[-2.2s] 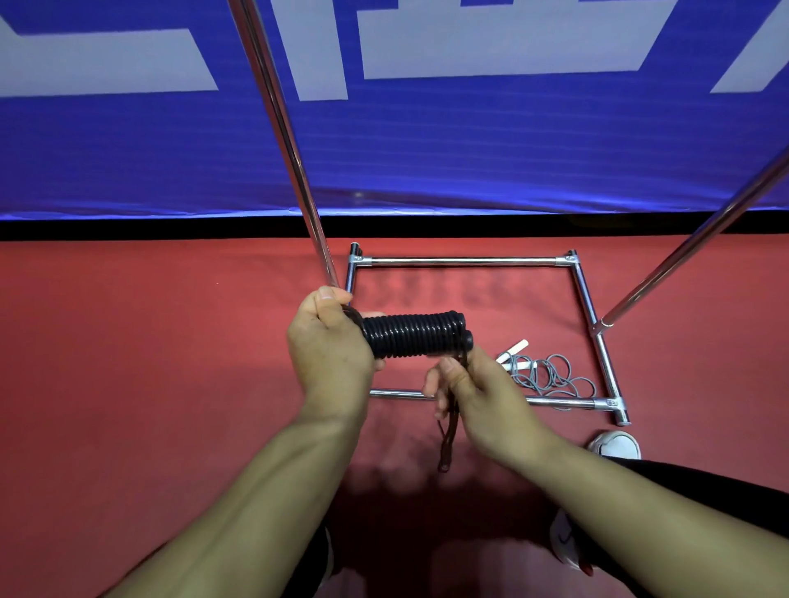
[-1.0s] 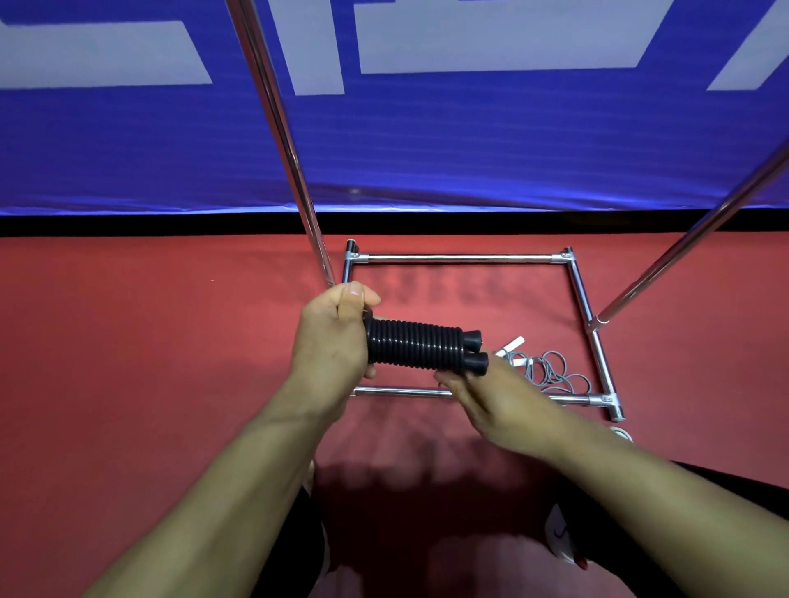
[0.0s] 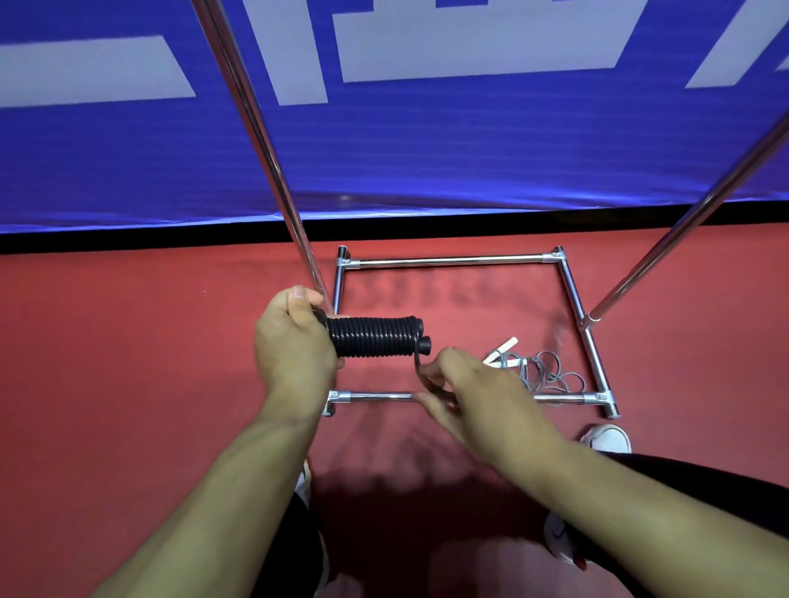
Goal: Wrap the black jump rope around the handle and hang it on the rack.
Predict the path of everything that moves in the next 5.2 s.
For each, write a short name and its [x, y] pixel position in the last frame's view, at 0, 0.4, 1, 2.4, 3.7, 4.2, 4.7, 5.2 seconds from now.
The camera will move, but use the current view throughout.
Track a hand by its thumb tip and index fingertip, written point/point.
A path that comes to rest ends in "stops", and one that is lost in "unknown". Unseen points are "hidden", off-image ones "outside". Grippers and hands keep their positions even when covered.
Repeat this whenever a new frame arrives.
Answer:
black jump rope: [372, 337] [379, 337] [343, 310] [415, 359] outside outside outside outside
left hand: [291, 288]/[324, 302] [297, 292]/[327, 302] [256, 285]/[285, 290] [358, 296]/[379, 306] [716, 463]/[688, 427] outside outside outside
right hand: [420, 388]/[435, 382] [407, 398]/[394, 395] [404, 413]/[415, 426] [415, 429]/[407, 428] [704, 457]/[704, 473] outside unknown

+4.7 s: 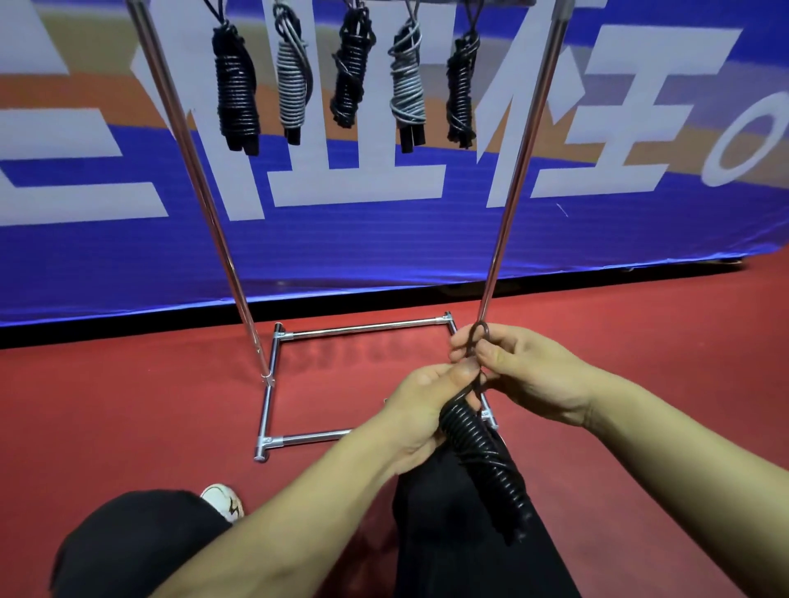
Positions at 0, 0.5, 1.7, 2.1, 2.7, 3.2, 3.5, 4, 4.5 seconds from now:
black jump rope: [483, 456] [492, 468] [428, 440] [433, 438] [427, 445] [427, 445] [427, 447] [416, 449] [436, 468]
left hand: [477, 363]/[481, 387] [462, 385]/[469, 406] [451, 436]/[433, 449] [444, 444]/[445, 443] [425, 433]/[436, 431] [413, 439]/[436, 434] [412, 440]/[433, 437] [406, 428]/[418, 434] [423, 406]/[422, 392]
right hand: [465, 345]/[445, 347] [483, 389]/[480, 380] [434, 421]/[417, 387] [448, 421]/[412, 395] [435, 426]/[416, 406] [427, 430]/[424, 427] [427, 430]/[415, 420] [391, 443]/[394, 429] [421, 403]/[420, 424]

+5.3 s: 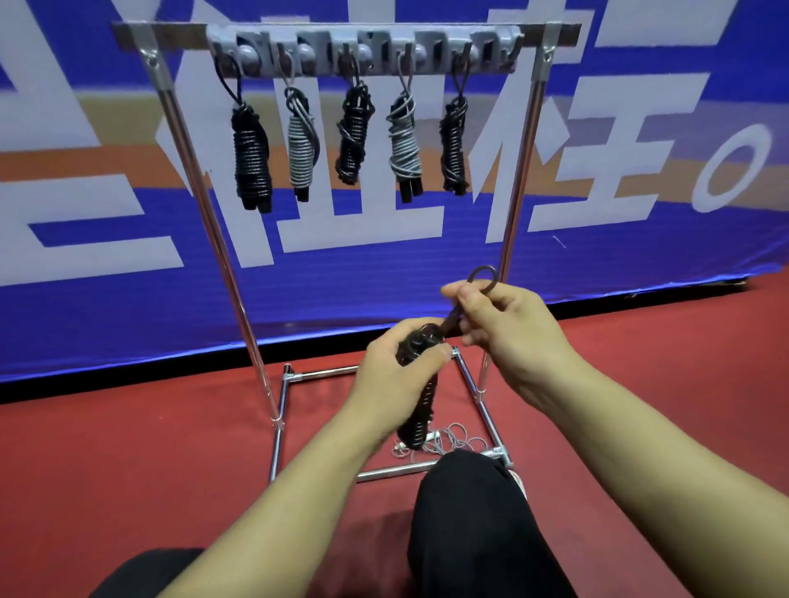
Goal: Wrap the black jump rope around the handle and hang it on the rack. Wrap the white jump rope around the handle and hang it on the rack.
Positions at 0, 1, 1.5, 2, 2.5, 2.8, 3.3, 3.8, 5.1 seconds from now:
black jump rope: [420, 388] [502, 149] [502, 121] hidden hidden hidden hidden hidden hidden
white jump rope with gray cord: [439, 440] [439, 440] [439, 440] [439, 440] [439, 440] [423, 431] [384, 390] [370, 410] [348, 389]
left hand: [450, 349]/[452, 328] [505, 95]/[512, 98] [454, 233]/[461, 229] [386, 387]/[397, 384] [371, 433]/[376, 430] [363, 433]/[367, 430] [354, 376]/[364, 384] [361, 367]/[357, 372] [307, 347]/[318, 363]
right hand: [456, 287]/[440, 296] [507, 55]/[522, 46] [477, 250]/[475, 259] [424, 391]/[421, 397] [407, 432]/[404, 431] [401, 432]/[401, 431] [376, 380]/[369, 382] [359, 383]/[351, 378] [340, 396]/[341, 386]

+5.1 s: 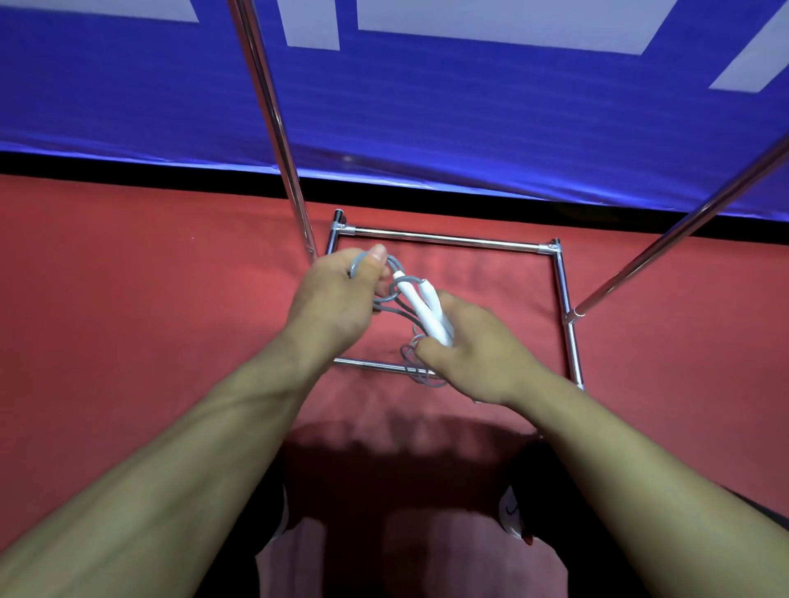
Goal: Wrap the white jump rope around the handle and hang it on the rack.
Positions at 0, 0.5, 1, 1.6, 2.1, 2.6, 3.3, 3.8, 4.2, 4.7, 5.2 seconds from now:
white jump rope with gray cord: [425, 312] [423, 326] [450, 297] [449, 328] [425, 328] [413, 247] [441, 332] [385, 344] [345, 343] [270, 326] [337, 312]
left hand: [377, 241]/[391, 276] [365, 210]/[385, 242] [421, 288]/[436, 303] [365, 280]/[349, 210] [423, 334]/[415, 322] [417, 282]/[432, 280] [429, 325]/[421, 278] [447, 275]/[447, 298] [390, 272]/[397, 300] [320, 233]/[319, 259] [369, 282]/[378, 291]
right hand: [417, 340]/[423, 323] [413, 313]/[401, 311] [444, 274]/[429, 267] [432, 314]/[415, 324] [425, 327]/[420, 312] [449, 279]/[503, 211] [439, 292]/[431, 310] [462, 307]/[449, 306] [518, 282]/[511, 279] outside [527, 371]/[556, 300]

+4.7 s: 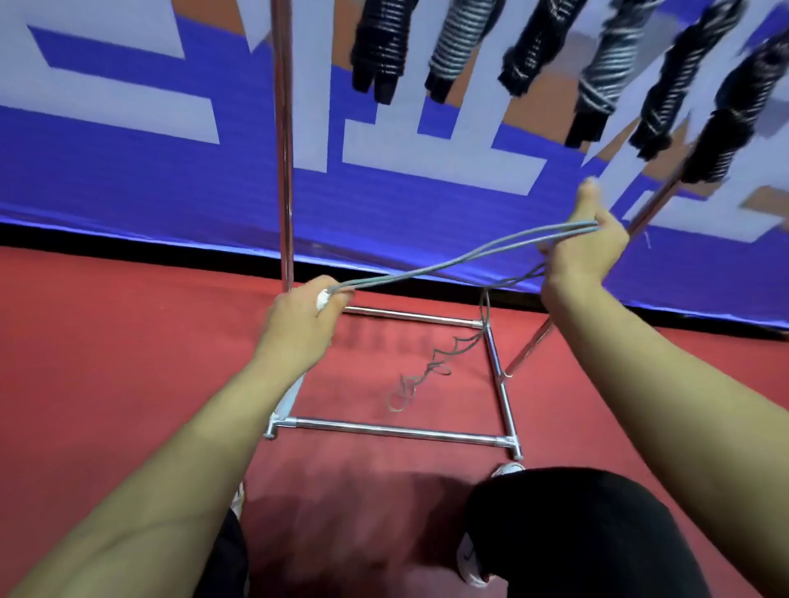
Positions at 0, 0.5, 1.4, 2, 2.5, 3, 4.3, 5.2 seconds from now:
white jump rope with gray cord: [303, 351] [333, 354] [335, 331] [302, 344] [344, 361] [344, 351] [409, 334] [416, 332]
left hand: [347, 288]/[343, 305] [370, 324]/[375, 331] [359, 315]/[356, 323] [328, 303]/[335, 308] [384, 323]/[399, 327] [367, 339]/[366, 351] [381, 325]/[400, 320] [364, 303]/[386, 315]
right hand: [585, 179]/[575, 232] [474, 398]/[490, 348] [494, 285]/[505, 313] [498, 291]/[508, 303] [422, 351]/[451, 288] [421, 313]/[417, 338] [419, 315]/[398, 318] [403, 318]/[391, 329]

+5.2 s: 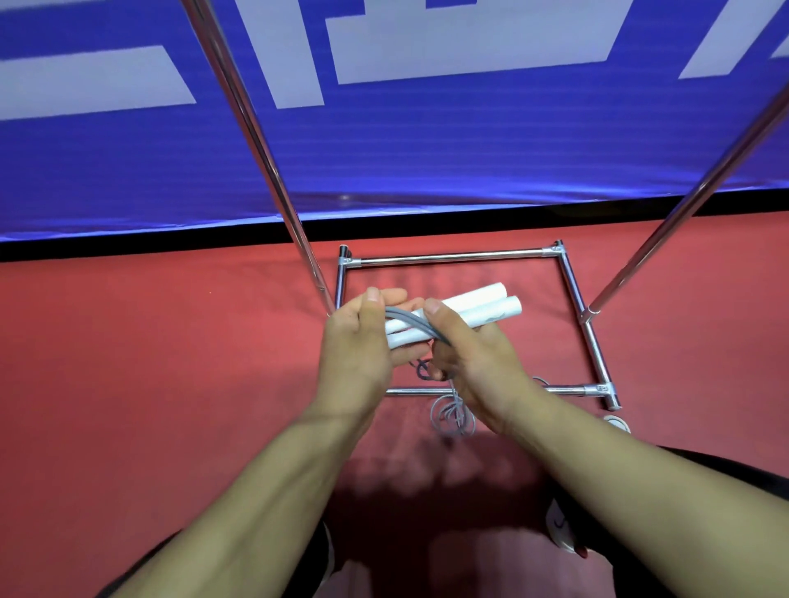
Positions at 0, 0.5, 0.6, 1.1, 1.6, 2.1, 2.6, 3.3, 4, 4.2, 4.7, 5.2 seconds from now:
white jump rope with gray cord: [446, 317] [435, 342] [445, 355] [454, 390] [411, 381] [394, 343] [383, 332] [383, 323] [412, 392] [383, 337] [392, 320] [391, 325]
left hand: [370, 288]/[403, 298] [349, 288]/[387, 301] [359, 292]/[392, 301] [393, 303]/[417, 305] [361, 310]/[381, 314] [321, 278]/[345, 276] [297, 274]/[323, 268] [286, 275]/[313, 270] [359, 305]/[378, 318] [303, 283]/[327, 280] [300, 289]/[327, 286] [298, 290]/[325, 289]
right hand: [424, 301]/[411, 319] [391, 386]/[381, 389] [402, 379]/[385, 363] [418, 365]/[418, 361] [433, 355]/[445, 360] [390, 426]/[381, 443] [383, 401]/[382, 431] [393, 365]/[394, 414] [452, 312]/[452, 311] [418, 389]/[420, 383] [410, 373]/[388, 368] [406, 360]/[386, 365]

